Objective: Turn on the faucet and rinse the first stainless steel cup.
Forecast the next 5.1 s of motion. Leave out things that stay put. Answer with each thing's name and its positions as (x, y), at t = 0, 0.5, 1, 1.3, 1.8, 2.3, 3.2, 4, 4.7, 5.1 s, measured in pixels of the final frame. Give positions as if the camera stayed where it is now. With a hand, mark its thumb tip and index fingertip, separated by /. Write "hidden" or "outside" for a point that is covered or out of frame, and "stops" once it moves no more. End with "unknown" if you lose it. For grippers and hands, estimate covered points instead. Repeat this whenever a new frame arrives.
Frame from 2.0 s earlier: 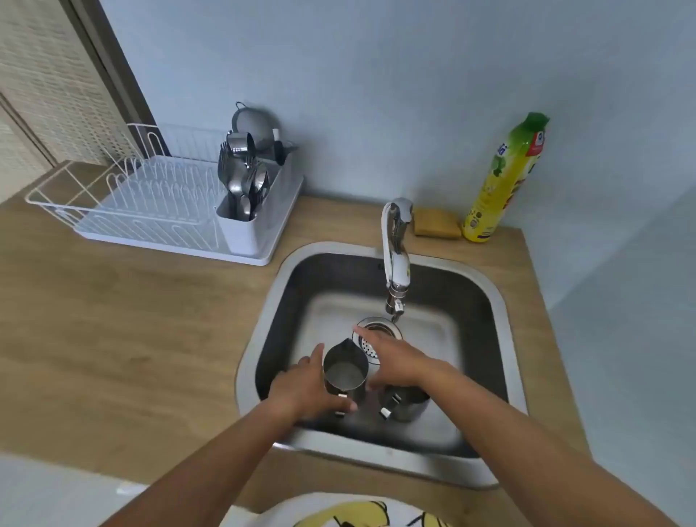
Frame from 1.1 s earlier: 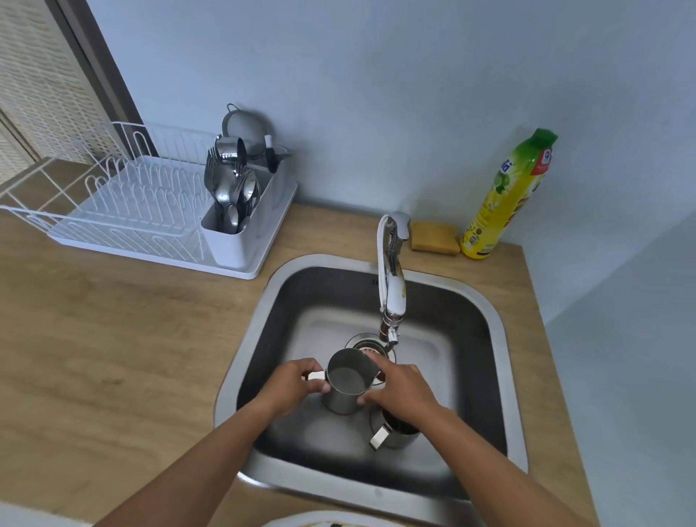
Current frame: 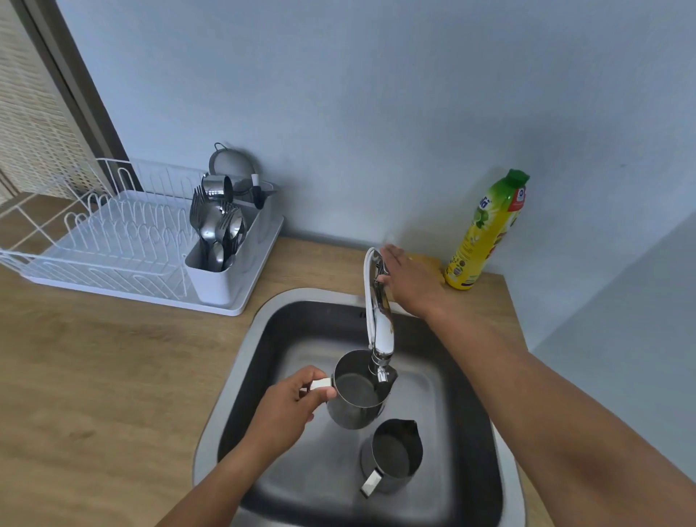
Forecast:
stainless steel cup with handle and spout: (359, 389) (360, 390) (359, 392) (358, 393) (358, 394) (361, 401) (361, 407) (394, 382) (370, 417) (373, 415)
stainless steel cup with handle and spout: (393, 454) (393, 454) (393, 454) (393, 454) (393, 454) (404, 432) (441, 382) stops
left hand: (332, 389)/(331, 385) (334, 392)/(334, 389) (334, 393)/(333, 390) (333, 395)/(332, 393) (330, 389)/(329, 395) (333, 392)/(334, 398) (331, 398)/(330, 406) (359, 396)/(362, 396) (333, 402)/(334, 412) (338, 401)/(338, 410)
right hand: (381, 273)/(383, 244) (382, 267)/(382, 243) (382, 267)/(381, 246) (382, 269)/(382, 241) (381, 482)/(398, 401) (410, 450)/(403, 386) (402, 401)/(395, 360) (394, 406)/(413, 352) (364, 432)/(381, 388) (369, 427)/(383, 380)

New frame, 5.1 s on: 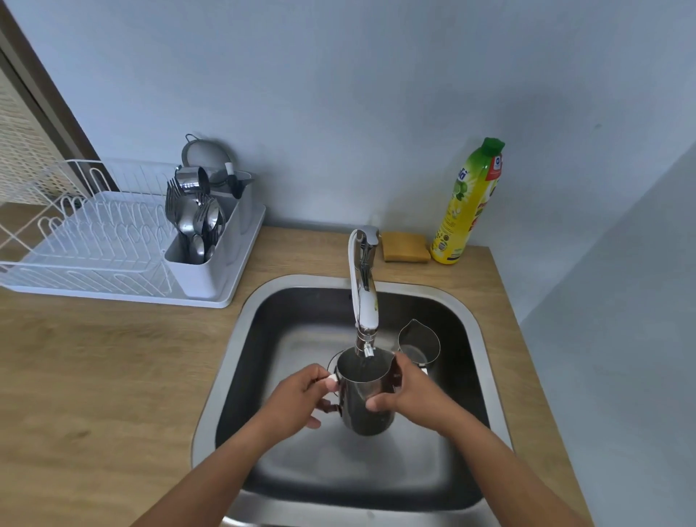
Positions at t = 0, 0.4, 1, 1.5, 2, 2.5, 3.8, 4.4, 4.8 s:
stainless steel cup with handle and spout: (365, 391) (364, 383) (346, 400) (339, 407) (353, 409) (390, 387) (334, 398) (382, 366) (349, 371)
left hand: (330, 380)/(331, 389) (330, 376)/(330, 384) (315, 361)/(320, 375) (311, 360)/(311, 382) (320, 366)/(321, 389) (353, 383)/(361, 392) (309, 358)/(312, 368) (346, 372)/(350, 375) (324, 341)/(325, 349)
right hand: (362, 402)/(373, 357) (364, 401)/(376, 356) (354, 398)/(367, 365) (351, 376)/(354, 401) (352, 370)/(361, 390) (371, 396)/(389, 339) (342, 413)/(356, 371) (378, 397)/(388, 336) (357, 396)/(370, 346)

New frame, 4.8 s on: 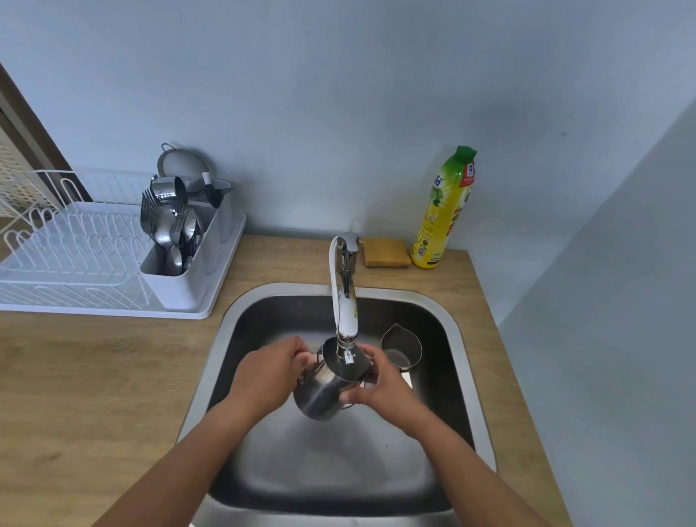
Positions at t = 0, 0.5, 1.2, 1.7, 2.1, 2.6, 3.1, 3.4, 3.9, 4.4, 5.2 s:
stainless steel cup with handle and spout: (331, 378) (353, 387) (358, 383) (357, 372) (357, 383) (361, 376) (349, 385) (346, 384) (334, 394) (327, 394) (338, 406)
left hand: (306, 349)/(306, 357) (319, 375)/(319, 383) (322, 374)/(321, 381) (322, 364)/(320, 371) (323, 369)/(321, 377) (326, 364)/(324, 374) (315, 373)/(316, 380) (312, 371)/(314, 379) (303, 353)/(305, 368) (297, 353)/(295, 375) (304, 372)/(301, 391)
right hand: (340, 403)/(351, 352) (359, 399)/(364, 349) (363, 399)/(366, 345) (362, 392)/(368, 340) (362, 399)/(367, 346) (366, 392)/(371, 340) (358, 396)/(360, 348) (353, 390)/(357, 345) (345, 376)/(352, 357) (344, 370)/(340, 382) (332, 369)/(343, 382)

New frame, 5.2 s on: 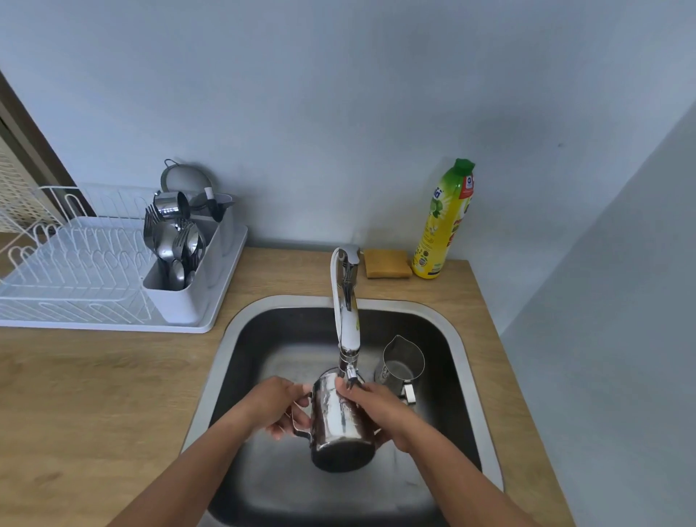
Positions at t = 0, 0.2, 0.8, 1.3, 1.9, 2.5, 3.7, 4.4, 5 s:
stainless steel cup with handle and spout: (341, 420) (359, 419) (364, 373) (341, 373) (322, 427) (366, 395) (348, 408) (348, 407) (354, 391)
left hand: (306, 386)/(304, 406) (320, 395)/(325, 415) (334, 391)/(335, 393) (315, 369)/(318, 366) (298, 380)/(298, 393) (336, 395)/(335, 401) (317, 402)/(311, 407) (318, 387)/(313, 395) (323, 384)/(316, 390)
right hand: (335, 382)/(346, 395) (344, 389)/(360, 386) (361, 410)/(372, 341) (341, 404)/(355, 347) (330, 427)/(343, 398) (362, 420)/(372, 360) (345, 428)/(352, 364) (349, 423)/(358, 367) (356, 415)/(360, 358)

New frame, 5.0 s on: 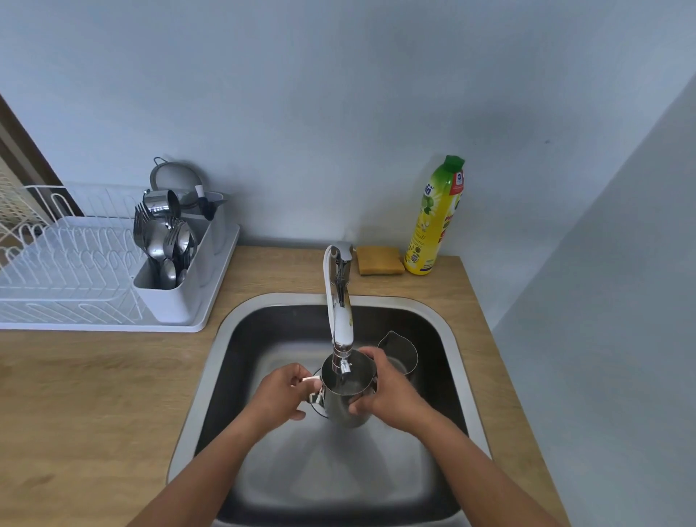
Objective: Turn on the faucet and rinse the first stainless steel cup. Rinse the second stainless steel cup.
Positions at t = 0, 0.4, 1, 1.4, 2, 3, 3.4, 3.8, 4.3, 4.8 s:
stainless steel cup with handle and spout: (348, 387) (352, 394) (351, 394) (347, 406) (332, 414) (290, 363) (282, 364) (281, 364) stops
stainless steel cup with handle and spout: (397, 354) (397, 354) (397, 354) (397, 354) (397, 354) (391, 365) (382, 379) (338, 396) (358, 393) (347, 375)
left hand: (317, 380)/(310, 386) (320, 384)/(314, 389) (313, 378)/(315, 379) (308, 377)/(315, 392) (300, 390)/(301, 406) (270, 377)/(269, 383) (265, 376)/(263, 385) (291, 396)/(263, 368) (354, 428)/(343, 368) (346, 400)/(333, 342)
right hand: (350, 410)/(354, 354) (355, 411)/(357, 358) (349, 408)/(357, 360) (349, 380)/(357, 386) (350, 371)/(349, 403) (394, 382)/(392, 393) (391, 393)/(387, 403) (371, 393)/(368, 406) (392, 396)/(387, 401) (376, 385)/(370, 391)

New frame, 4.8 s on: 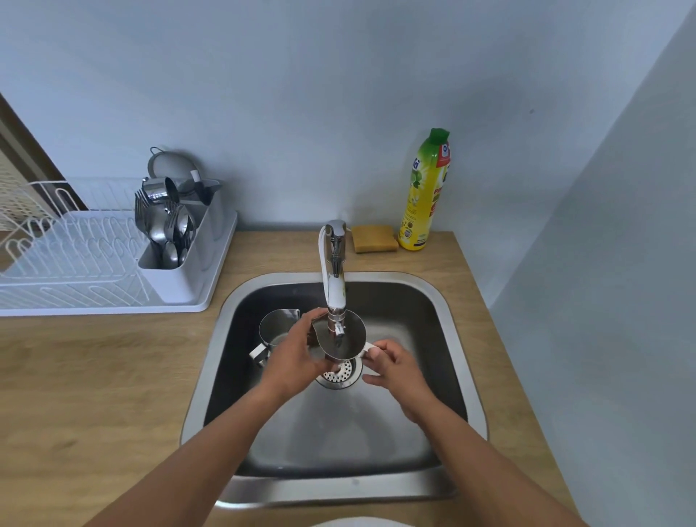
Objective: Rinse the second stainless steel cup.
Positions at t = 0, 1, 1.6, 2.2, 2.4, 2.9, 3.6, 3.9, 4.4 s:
stainless steel cup with handle and spout: (340, 335) (350, 388) (338, 336) (311, 349) (320, 377) (334, 356) (333, 362) (333, 364) (322, 374)
left hand: (344, 364)/(329, 312) (349, 396)/(334, 372) (347, 365)/(325, 318) (323, 367)/(297, 317) (332, 376)/(305, 347) (339, 378)/(320, 336) (339, 382)/(320, 342) (336, 383)/(318, 345) (329, 356)/(320, 354)
right hand: (372, 351)/(366, 356) (378, 346)/(381, 359) (379, 344)/(377, 351) (354, 347)/(346, 355) (364, 347)/(360, 361) (379, 345)/(374, 354) (377, 351)/(373, 358) (377, 353)/(371, 361) (365, 351)/(363, 366)

